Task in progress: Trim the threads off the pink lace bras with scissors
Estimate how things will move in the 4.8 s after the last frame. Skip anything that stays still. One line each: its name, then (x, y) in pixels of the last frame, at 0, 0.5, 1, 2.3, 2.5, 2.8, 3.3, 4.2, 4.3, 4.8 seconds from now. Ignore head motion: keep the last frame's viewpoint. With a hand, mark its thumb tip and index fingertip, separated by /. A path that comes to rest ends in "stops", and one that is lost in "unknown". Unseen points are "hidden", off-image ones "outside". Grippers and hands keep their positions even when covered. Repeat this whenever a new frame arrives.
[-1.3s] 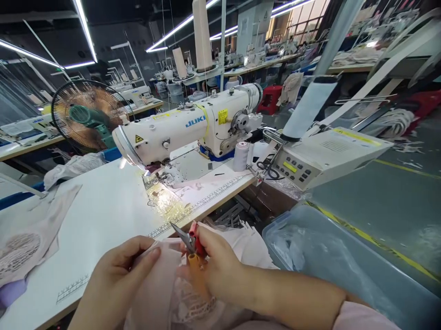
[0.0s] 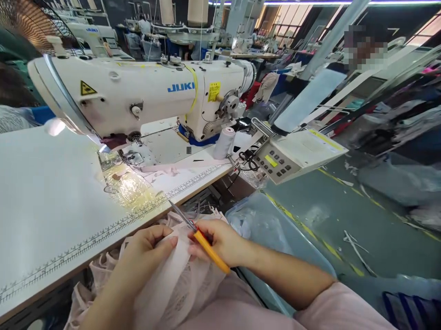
orange and red handled scissors: (198, 236) (195, 215) (186, 210) (208, 236) (206, 234) (201, 222) (168, 251) hidden (168, 299) (190, 252)
pink lace bra: (176, 278) (186, 263) (185, 264) (179, 272) (179, 270) (177, 268) (152, 310) hidden hidden (172, 313)
left hand: (178, 236)/(178, 247) (178, 229)/(176, 240) (177, 231)/(180, 240) (169, 235)/(168, 251) (165, 232)/(165, 251) (155, 233)/(157, 247) (126, 269)/(128, 265) unknown
right hand: (184, 260)/(195, 246) (181, 233)/(189, 223) (168, 236)/(177, 223) (199, 259)/(217, 237) (196, 254)/(216, 235) (181, 251)/(201, 227) (150, 271)/(172, 263) unknown

